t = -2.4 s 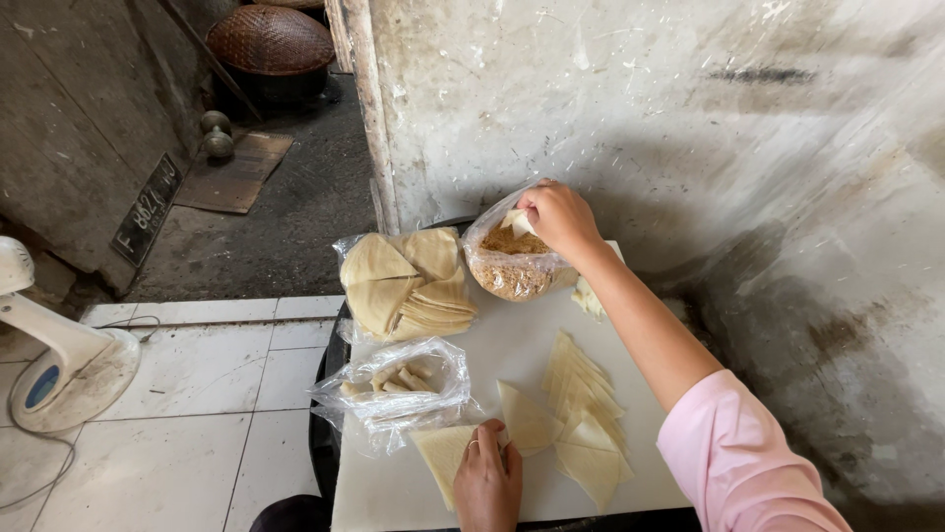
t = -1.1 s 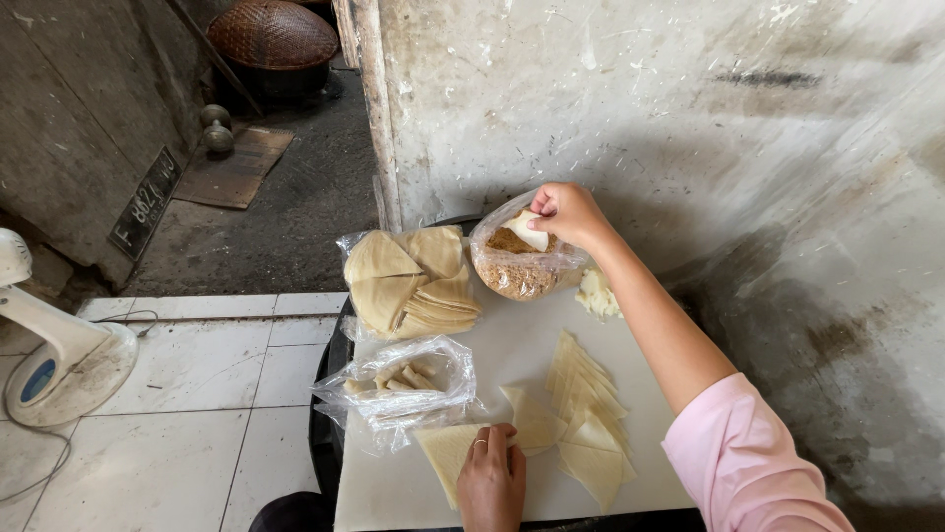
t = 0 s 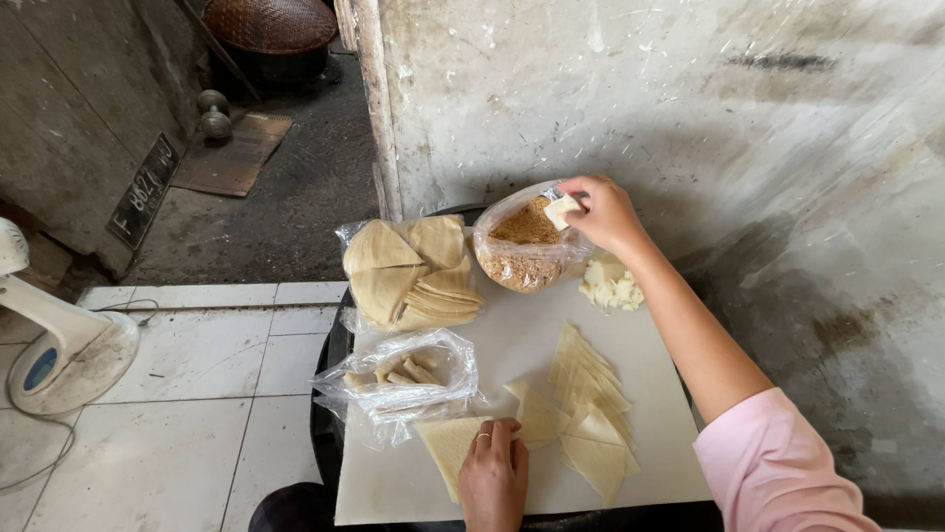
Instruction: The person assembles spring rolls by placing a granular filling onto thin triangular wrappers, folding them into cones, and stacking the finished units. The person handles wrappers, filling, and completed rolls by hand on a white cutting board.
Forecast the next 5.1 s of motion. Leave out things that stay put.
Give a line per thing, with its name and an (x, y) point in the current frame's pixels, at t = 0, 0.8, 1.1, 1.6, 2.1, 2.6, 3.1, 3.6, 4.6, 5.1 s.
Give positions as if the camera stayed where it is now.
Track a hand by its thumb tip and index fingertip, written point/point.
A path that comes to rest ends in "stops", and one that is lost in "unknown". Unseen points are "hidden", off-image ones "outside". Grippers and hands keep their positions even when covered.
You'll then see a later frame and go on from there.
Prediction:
small folded wrapper scrap: (561, 211) (526, 204) (521, 210) (514, 219) (543, 230) (547, 394) (535, 426) (548, 304) (541, 230) (541, 230)
left hand: (513, 438)/(513, 429) (512, 437)/(512, 426) (513, 437)/(512, 426) (514, 438)/(512, 427) (516, 436)/(504, 410) (515, 433)/(496, 411) (511, 439)/(494, 411) (511, 441)/(496, 412) (525, 454)/(506, 418) (517, 452)/(520, 439)
right hand: (566, 214)/(561, 192) (530, 199)/(521, 196) (521, 205)/(515, 203) (514, 216)/(504, 214) (549, 228)/(536, 225) (543, 383)/(532, 385) (549, 422)/(529, 411) (555, 300)/(543, 289) (557, 415)/(564, 409) (548, 417)/(554, 403)

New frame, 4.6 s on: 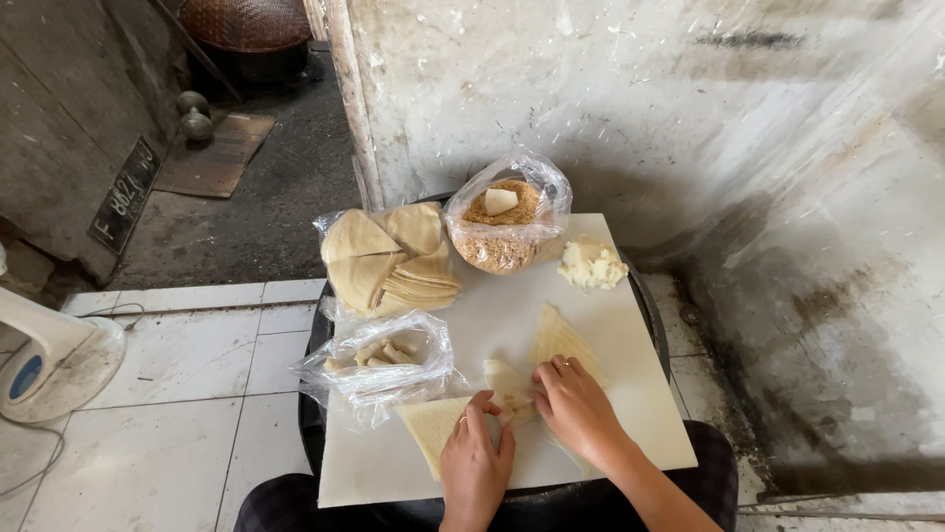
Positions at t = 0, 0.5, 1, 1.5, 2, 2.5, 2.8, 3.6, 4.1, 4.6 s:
left hand: (506, 430)/(486, 395) (498, 428)/(500, 415) (498, 423)/(498, 414) (500, 431)/(501, 404) (499, 432)/(499, 402) (495, 426)/(503, 404) (498, 427)/(498, 410) (502, 405)/(489, 408) (494, 414)/(491, 402) (495, 408)/(484, 402)
right hand: (536, 391)/(543, 385) (526, 392)/(532, 379) (534, 401)/(530, 372) (538, 397)/(529, 362) (533, 407)/(520, 371) (530, 426)/(502, 380) (527, 434)/(503, 381) (513, 398)/(512, 371) (520, 408)/(508, 397) (512, 407)/(511, 401)

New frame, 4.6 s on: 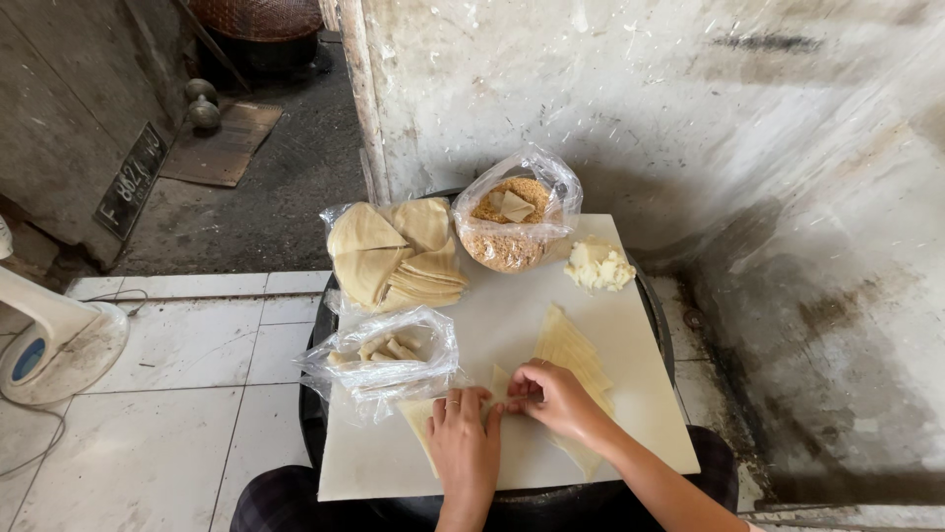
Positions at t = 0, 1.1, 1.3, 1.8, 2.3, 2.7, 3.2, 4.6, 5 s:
triangular spring roll wrapper: (501, 396) (493, 391) (497, 373) (404, 329) hidden hidden hidden hidden hidden
triangular spring roll wrapper: hidden hidden hidden hidden (588, 429) (588, 429) (572, 435) (520, 362) (514, 374)
left hand: (497, 405)/(487, 399) (484, 411)/(463, 398) (481, 413)/(465, 396) (496, 415)/(486, 406) (555, 422)/(532, 409) (563, 434)/(547, 423) (540, 432)/(534, 420) (505, 359)/(490, 340) (499, 376)/(486, 360)
right hand: (514, 405)/(514, 399) (522, 400)/(500, 360) (527, 375)/(494, 332) (430, 341)/(421, 330) (604, 373)/(600, 361) (609, 438)/(628, 425) (602, 440)/(616, 430) (543, 363)/(549, 344) (555, 290)/(556, 288)

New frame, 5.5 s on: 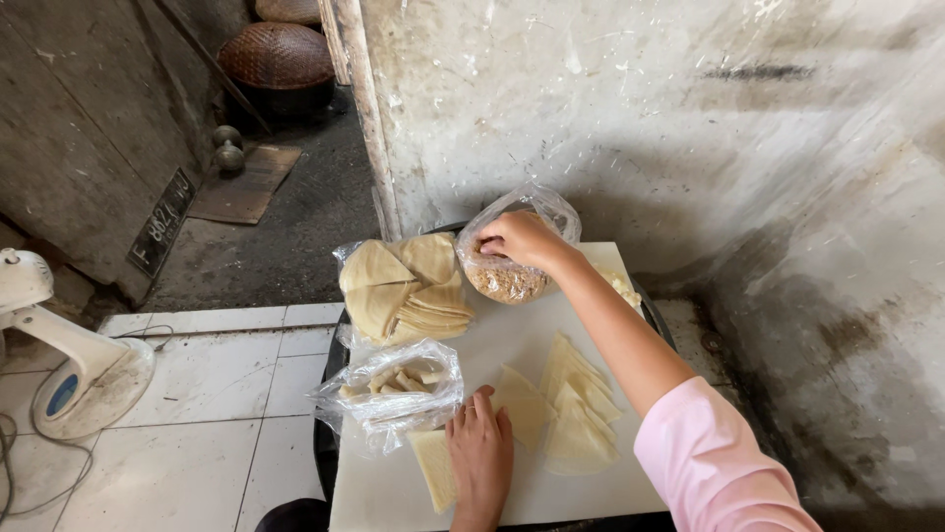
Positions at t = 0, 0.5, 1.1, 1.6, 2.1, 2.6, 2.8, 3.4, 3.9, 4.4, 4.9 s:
triangular spring roll wrapper: (521, 405) (521, 405) (521, 405) (521, 405) (512, 412) (511, 414) (507, 408) stops
left hand: (501, 409)/(489, 392) (498, 409)/(486, 392) (490, 410)/(483, 395) (490, 416)/(482, 397) (491, 422)/(480, 398) (505, 442)/(485, 412) (501, 454)/(490, 418) (499, 419)/(496, 421) (501, 433)/(499, 423) (493, 412)/(484, 414) (496, 422)/(490, 423)
right hand: (485, 247)/(478, 236) (493, 226)/(492, 220) (519, 410)/(511, 400) (528, 423)/(514, 419) (525, 406)/(525, 398) (530, 414)/(537, 408) (525, 416)/(530, 401) (524, 429)/(517, 416) (529, 423)/(512, 412) (518, 407)/(513, 395) (521, 420)/(510, 415)

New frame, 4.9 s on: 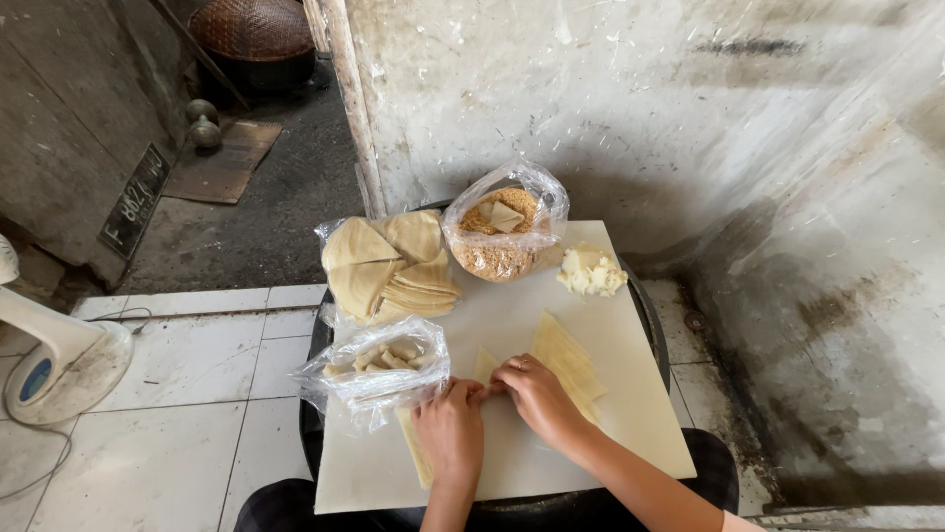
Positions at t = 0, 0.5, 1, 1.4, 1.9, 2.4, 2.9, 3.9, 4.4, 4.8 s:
triangular spring roll wrapper: (487, 378) (490, 381) (484, 357) (489, 348) hidden hidden hidden hidden hidden hidden
clear plastic bag of rolls: (376, 368) (376, 368) (376, 368) (376, 368) (377, 368) (403, 354) (400, 354) (398, 345) stops
left hand: (482, 392)/(476, 394) (478, 380)/(456, 366) (479, 380)/(472, 373) (429, 424)/(414, 419) (324, 380)/(301, 366) (382, 369)/(358, 352) (313, 372)/(303, 361) (479, 406)/(464, 402) (549, 429)/(535, 426) (552, 413)/(537, 411)
right hand: (507, 390)/(496, 385) (518, 410)/(501, 376) (514, 356)/(489, 323) (503, 357)/(493, 330) (419, 358)/(403, 342) (420, 390)/(428, 352) (435, 369)/(443, 354) (518, 314)/(515, 300) (597, 404)/(597, 397) (571, 428)/(569, 419)

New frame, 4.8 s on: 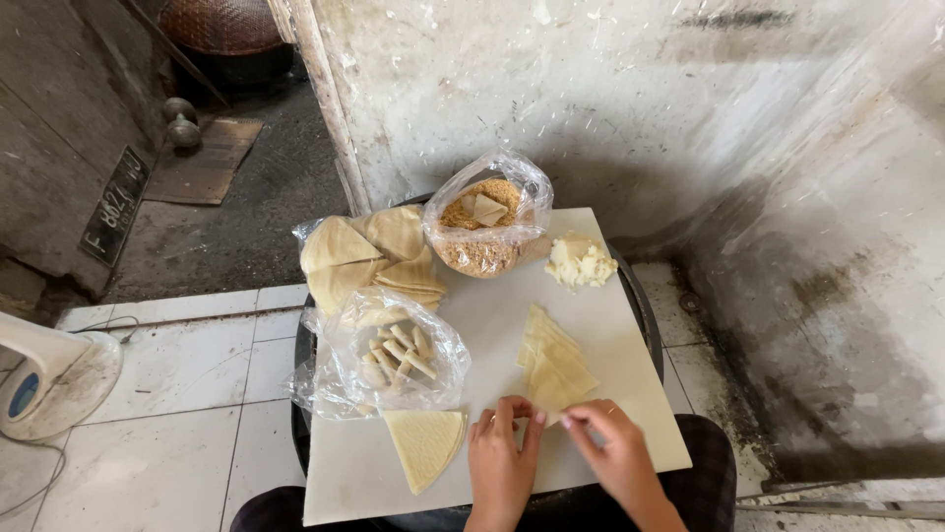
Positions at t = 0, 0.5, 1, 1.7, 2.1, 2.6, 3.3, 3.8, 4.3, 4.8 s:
triangular spring roll wrapper: (558, 389) (596, 304) (489, 373) stops
left hand: (542, 412)/(527, 411) (525, 417)/(513, 402) (472, 394)/(451, 381) (471, 392)/(461, 395) (472, 388)/(464, 392) (472, 391)/(466, 387) (470, 396)/(463, 385) (472, 396)/(465, 387) (477, 399)/(466, 386) (480, 407)/(469, 385)
right hand: (563, 425)/(561, 417) (606, 301)/(603, 300) (501, 379)/(501, 367) (444, 217)/(440, 207) (453, 218)/(444, 215) (503, 248)/(495, 240) (503, 391)/(492, 384) (504, 220)/(502, 216) (501, 201)/(491, 191) (520, 374)/(529, 367)

